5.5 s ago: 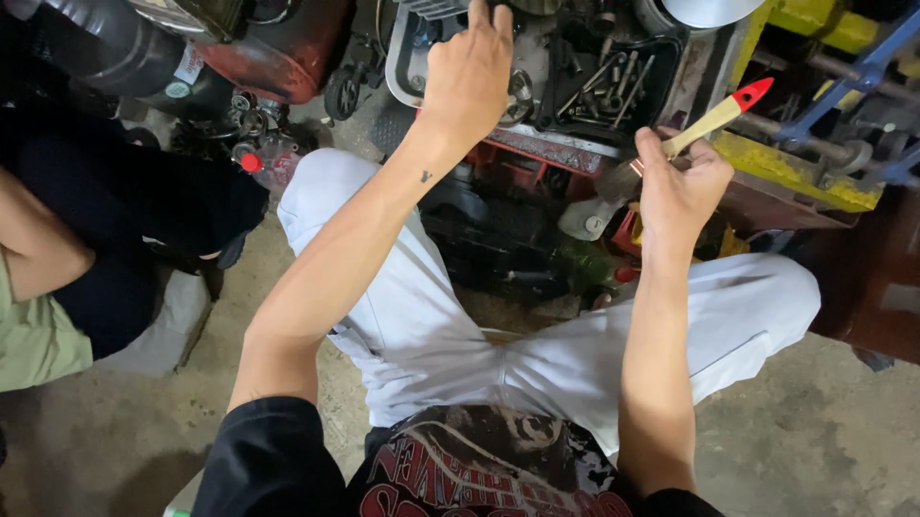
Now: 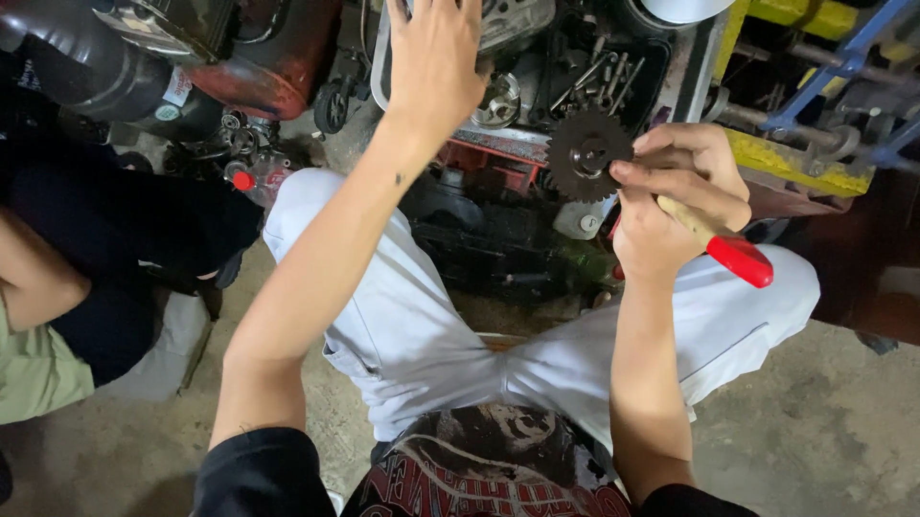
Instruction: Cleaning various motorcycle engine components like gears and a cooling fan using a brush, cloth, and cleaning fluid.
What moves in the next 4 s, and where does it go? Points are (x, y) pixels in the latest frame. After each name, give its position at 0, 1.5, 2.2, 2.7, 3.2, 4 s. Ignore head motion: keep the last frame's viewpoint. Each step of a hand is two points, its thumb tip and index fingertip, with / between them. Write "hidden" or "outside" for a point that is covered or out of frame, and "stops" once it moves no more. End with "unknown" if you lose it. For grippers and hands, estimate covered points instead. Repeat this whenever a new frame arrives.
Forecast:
wooden paintbrush with red tip: (690, 220) (789, 125) (717, 167) (736, 131) (676, 191) (717, 178)
dark toothed gear: (589, 155) (575, 100) (555, 103) (549, 82) stops
right hand: (622, 140)/(620, 168) (691, 64)/(686, 78) (638, 93)/(634, 106) (662, 88)/(664, 86) (572, 136)/(594, 127) (643, 158)/(625, 147)

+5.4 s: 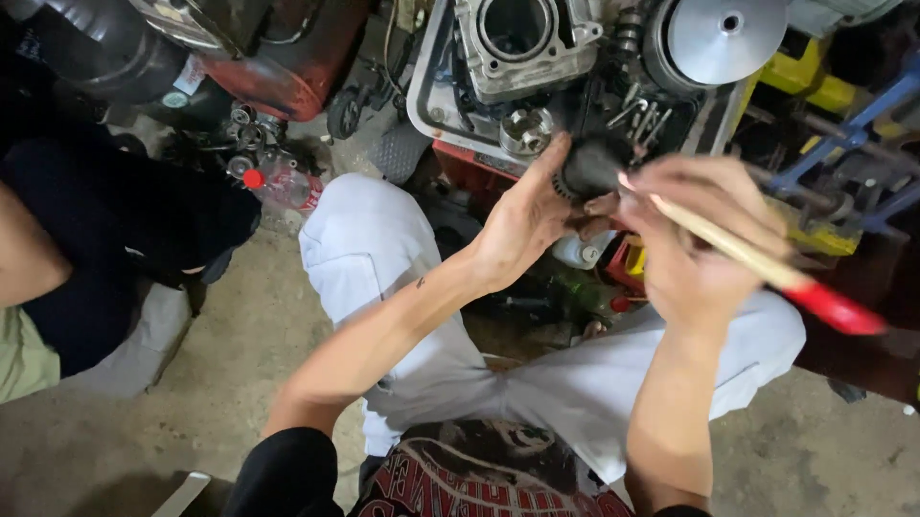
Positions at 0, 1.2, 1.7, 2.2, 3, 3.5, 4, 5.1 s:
wooden paintbrush with red tip: (719, 240) (768, 194) (741, 185) (822, 204) (702, 177) (701, 183) (724, 176) (718, 221)
dark toothed gear: (589, 169) (581, 163) (578, 159) (556, 141) (572, 149) (567, 151) (579, 156) (579, 172)
left hand: (562, 135)/(627, 161) (555, 140)/(588, 172) (553, 138)/(581, 183) (525, 123)/(586, 144) (546, 126)/(609, 143) (540, 133)/(605, 151) (544, 143)/(612, 153) (545, 147)/(613, 172)
right hand: (662, 173)/(658, 180) (671, 144)/(694, 163) (652, 143)/(693, 148) (797, 153)/(793, 150) (673, 184)/(726, 138) (729, 226)/(723, 157) (727, 196)/(746, 179) (670, 199)/(666, 198)

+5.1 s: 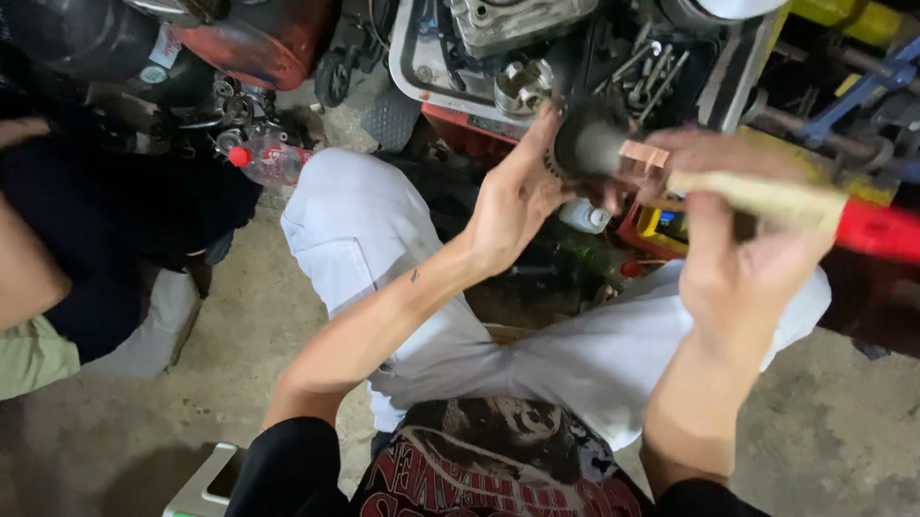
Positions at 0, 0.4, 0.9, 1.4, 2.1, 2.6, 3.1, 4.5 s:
wooden paintbrush with red tip: (747, 194) (814, 201) (774, 140) (732, 159) stops
dark toothed gear: (585, 141) (591, 140) (584, 133) (792, 259) outside (904, 384) (722, 304) (564, 244)
yellow cloth with dark edging: hidden hidden outside outside outside (813, 357) (706, 292) (635, 201)
left hand: (545, 113)/(625, 139) (560, 110)/(600, 151) (552, 103)/(621, 141) (802, 219)/(812, 271) outside outside (721, 278)/(756, 289) (558, 240)/(563, 226)
right hand: (691, 169)/(687, 168) (762, 153)/(744, 151) (761, 108)/(753, 93) (801, 207)/(829, 118) outside (855, 472)/(892, 438) (729, 379)/(721, 371) (609, 244)/(610, 258)

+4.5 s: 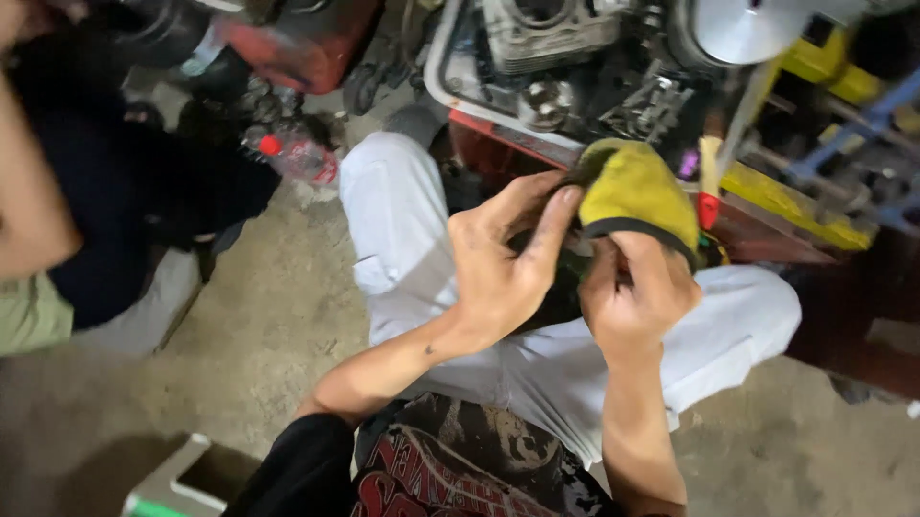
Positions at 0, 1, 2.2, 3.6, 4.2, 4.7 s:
dark toothed gear: (575, 198) (559, 195) (655, 224) (645, 198) (656, 187) (671, 189)
yellow cloth with dark edging: (637, 198) (638, 192) (654, 243) (642, 225) (642, 228) (661, 231)
left hand: (570, 193)/(576, 182) (563, 174)/(584, 178) (644, 222)/(643, 212) (610, 209)/(628, 181) (632, 189)/(634, 175) (632, 201)/(639, 178)
right hand: (613, 218)/(612, 231) (587, 241)/(595, 227) (663, 215)/(688, 222) (674, 236)/(649, 267) (680, 246)/(656, 279) (687, 243)/(667, 280)

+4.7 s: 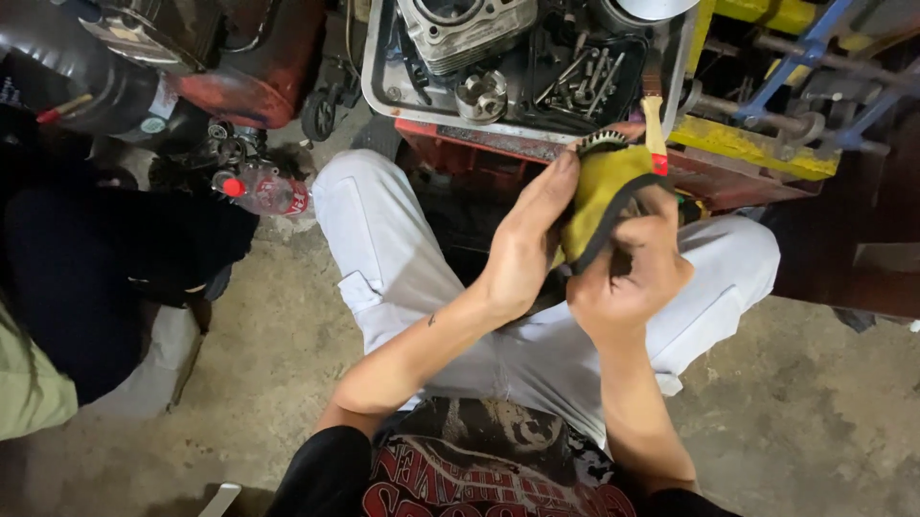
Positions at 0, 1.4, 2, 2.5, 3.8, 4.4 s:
dark toothed gear: (601, 155) (566, 168) (564, 178) (558, 172) (552, 157) (539, 147)
yellow cloth with dark edging: (607, 198) (624, 217) (591, 218) (564, 214) (569, 219) (554, 209)
left hand: (564, 175)/(572, 151) (542, 152)/(556, 125) (538, 170)/(548, 160) (538, 164)/(543, 157) (519, 169)/(581, 134) (507, 162)/(554, 132)
right hand: (615, 206)/(605, 246) (632, 229)/(643, 238) (601, 232)/(596, 257) (583, 240)/(575, 267) (586, 250)/(579, 264) (565, 224)/(555, 252)

